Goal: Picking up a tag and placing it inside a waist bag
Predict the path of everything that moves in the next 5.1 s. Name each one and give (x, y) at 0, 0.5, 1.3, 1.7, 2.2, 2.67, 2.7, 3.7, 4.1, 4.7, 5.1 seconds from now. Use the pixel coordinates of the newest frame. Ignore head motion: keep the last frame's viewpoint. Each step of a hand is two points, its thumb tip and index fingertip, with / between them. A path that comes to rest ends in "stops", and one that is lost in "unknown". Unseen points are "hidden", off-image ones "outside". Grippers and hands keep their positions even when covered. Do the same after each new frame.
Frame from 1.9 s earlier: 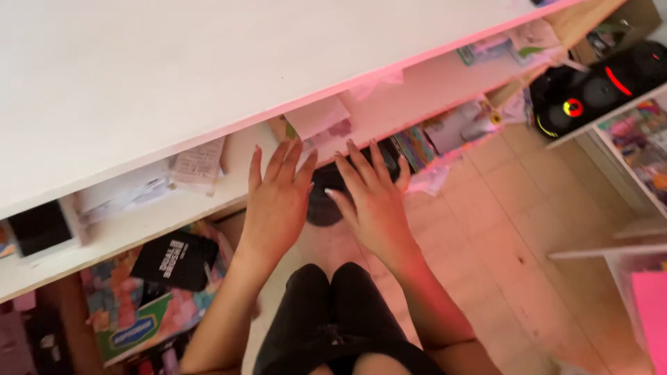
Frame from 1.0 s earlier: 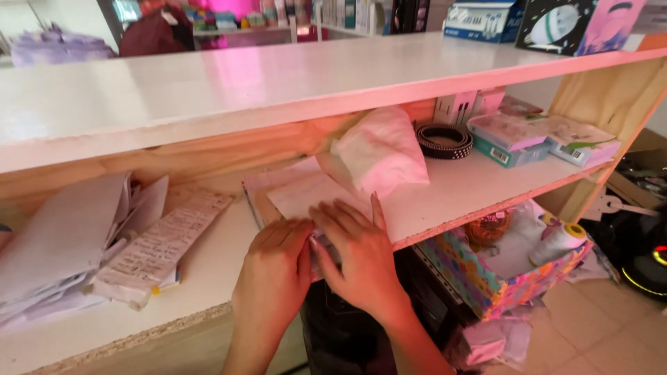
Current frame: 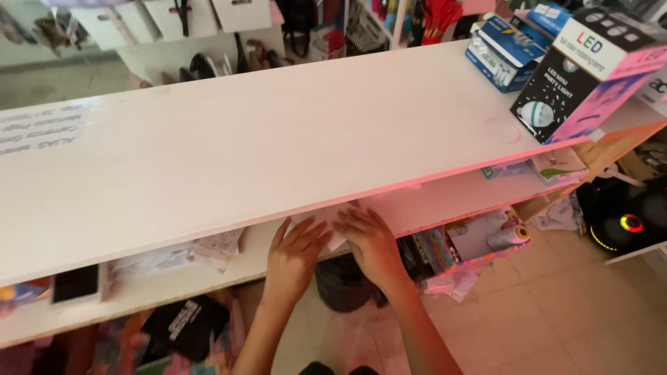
white sheet of price labels: (328, 224) (297, 293) outside hidden hidden hidden hidden hidden hidden outside outside
left hand: (323, 240)/(330, 234) (270, 304)/(270, 270) outside unknown
right hand: (346, 235)/(334, 232) (292, 327)/(283, 329) unknown

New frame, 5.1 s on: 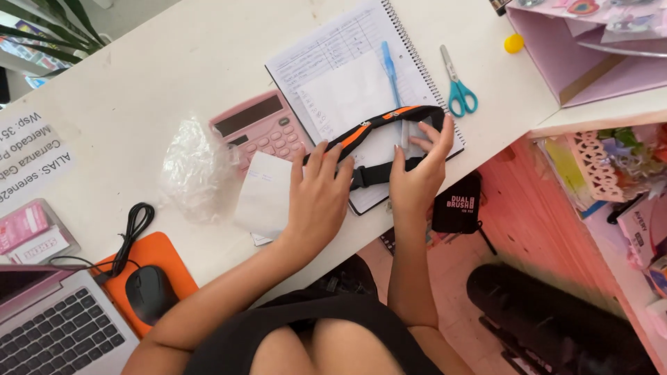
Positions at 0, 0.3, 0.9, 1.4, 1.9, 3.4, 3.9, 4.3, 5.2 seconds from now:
white sheet of price labels: (266, 195) (272, 199) (276, 204) (189, 226) (167, 242) stops
black and orange waist bag: (380, 143) (374, 147) (328, 162) (281, 191) (285, 197) (295, 202) stops
small white hang tag: (413, 138) (392, 142) (328, 165) (257, 211) (242, 225) (236, 245) stops
left hand: (347, 179)/(349, 159) (348, 211)/(356, 197) (251, 211)/(223, 187) (180, 252)/(164, 242) (221, 244)/(205, 229) (212, 240)/(242, 238) (217, 240)/(243, 246) stops
right hand: (396, 150)/(450, 115) (396, 153)/(445, 137) (337, 170)/(388, 137) (261, 218)/(281, 167) (234, 245)/(239, 230) (220, 267)/(210, 269) (219, 272)/(209, 276) (217, 274)/(211, 278) (218, 282)/(209, 286)

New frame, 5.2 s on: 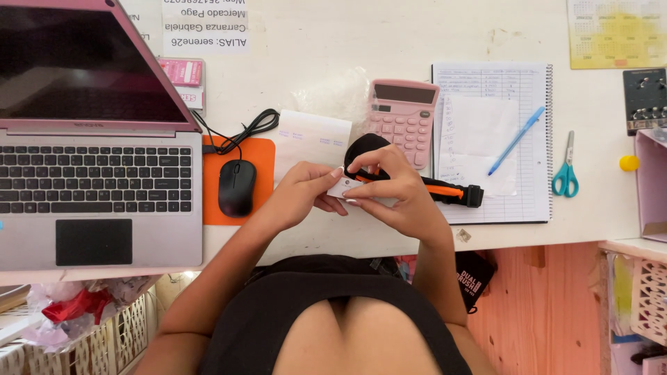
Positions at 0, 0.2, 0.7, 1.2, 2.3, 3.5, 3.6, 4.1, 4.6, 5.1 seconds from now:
white sheet of price labels: (312, 147) (312, 147) (312, 147) (312, 147) (312, 147) (312, 147) (312, 147) (312, 147) (312, 147) (306, 164)
black and orange waist bag: (413, 180) (413, 180) (413, 180) (414, 181) (406, 170) (450, 176) (449, 176) (463, 177) stops
small white hang tag: (344, 189) (343, 190) (343, 191) (353, 191) (357, 181) (493, 130) (493, 130) (493, 130) hidden hidden
left hand: (344, 172)/(354, 190) (347, 175)/(356, 194) (348, 174)/(356, 194) (350, 177)/(360, 197) (350, 167)/(371, 157) (361, 197)/(365, 176) (361, 197)/(366, 176) (363, 203)/(369, 181) (324, 156)/(310, 125) (289, 154)/(266, 126)
right hand: (347, 198)/(342, 197) (348, 197)/(342, 196) (347, 194)/(342, 196) (349, 193)/(357, 181) (397, 182)/(392, 163) (458, 160)/(462, 148) (458, 161)/(461, 148) (396, 179)/(396, 173) (374, 178)/(375, 170) (334, 172)/(342, 149)

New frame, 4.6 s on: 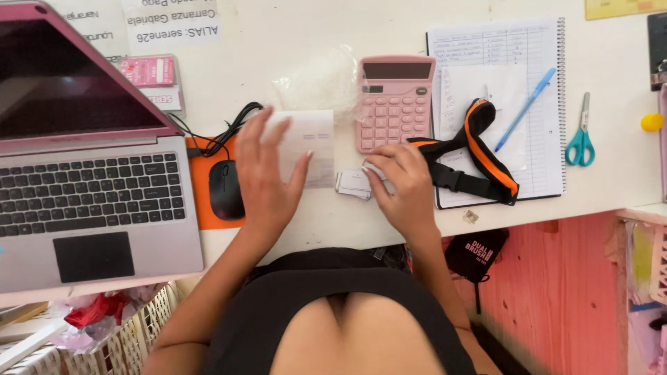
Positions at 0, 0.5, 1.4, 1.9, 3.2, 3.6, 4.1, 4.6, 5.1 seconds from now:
white sheet of price labels: (303, 148) (287, 162) (291, 193) (292, 201) (270, 167) stops
left hand: (307, 151)/(287, 120) (270, 152)/(244, 123) (299, 196)/(300, 186) (305, 191)/(304, 172) (274, 152)/(232, 117) (307, 155)/(298, 133) (345, 191)/(355, 169) (340, 187)/(347, 172) (342, 184)/(345, 173)
right hand: (365, 167)/(365, 159) (320, 166)/(326, 141) (323, 190)/(324, 185) (326, 198)/(329, 186) (348, 194)/(349, 136) (349, 187)/(350, 140) (362, 194)/(371, 146) (360, 192)/(367, 145) (360, 189)/(371, 138)

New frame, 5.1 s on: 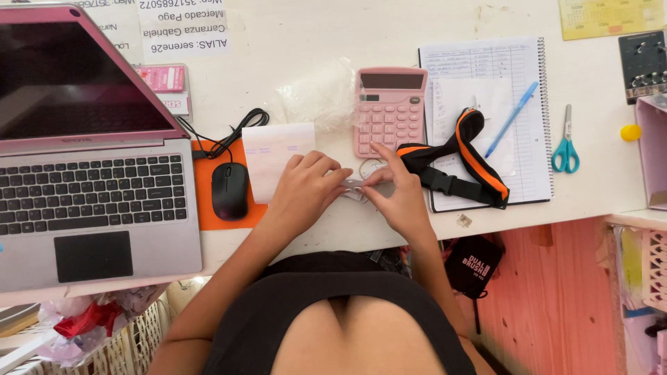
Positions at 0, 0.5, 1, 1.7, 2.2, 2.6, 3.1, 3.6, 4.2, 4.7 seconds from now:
small white tag with string: (353, 185) (349, 180) (346, 190) (350, 194) (350, 193) (347, 191) (346, 189) (347, 190) (344, 192) (346, 199)
left hand: (343, 186)/(346, 175) (338, 172)/(344, 171) (333, 179)/(341, 174) (336, 179)/(347, 173) (337, 177)/(347, 173) (334, 176)/(344, 171) (333, 175)/(343, 171) (338, 175)/(347, 172) (341, 179)/(349, 179) (339, 184)/(348, 187)
right hand: (360, 190)/(370, 142) (367, 176)/(370, 147) (365, 189)/(344, 198) (369, 186)/(340, 191) (366, 186)/(338, 188) (358, 187)/(335, 185) (342, 193)/(334, 185) (340, 193)/(337, 189) (343, 196)/(343, 196) (345, 201)/(345, 200)

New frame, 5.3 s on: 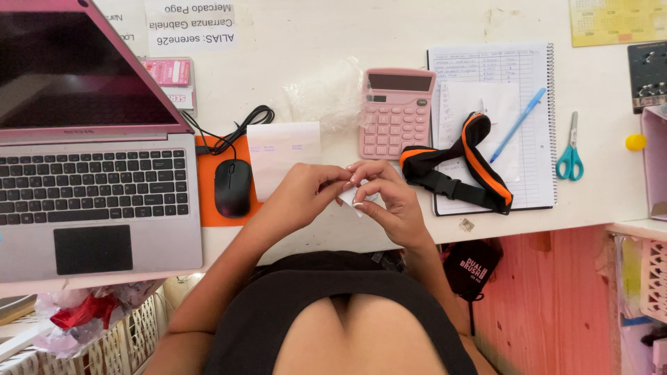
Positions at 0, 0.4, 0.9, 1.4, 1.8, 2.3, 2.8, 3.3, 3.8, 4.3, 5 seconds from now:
small white tag with string: (351, 198) (356, 184) (357, 183) (355, 185) (353, 189) (351, 187) (349, 185) (349, 185) (352, 188) (353, 188) (355, 192)
left hand: (350, 183)/(360, 182) (357, 181)/(366, 187) (354, 177)/(362, 195) (347, 178)/(350, 189) (340, 181)/(348, 186) (340, 177)/(346, 183) (337, 175)/(344, 180) (338, 175)/(346, 181) (341, 177)/(350, 183) (341, 178)/(351, 185) (341, 182)/(351, 190)
right hand: (354, 202)/(355, 202) (364, 188)/(364, 188) (359, 197)/(360, 197) (363, 197)/(366, 196) (364, 190)/(355, 195) (366, 186)/(349, 188) (368, 182)/(348, 185) (361, 185)/(348, 183) (349, 191)/(351, 182) (349, 190)/(353, 180) (348, 189)/(372, 161)

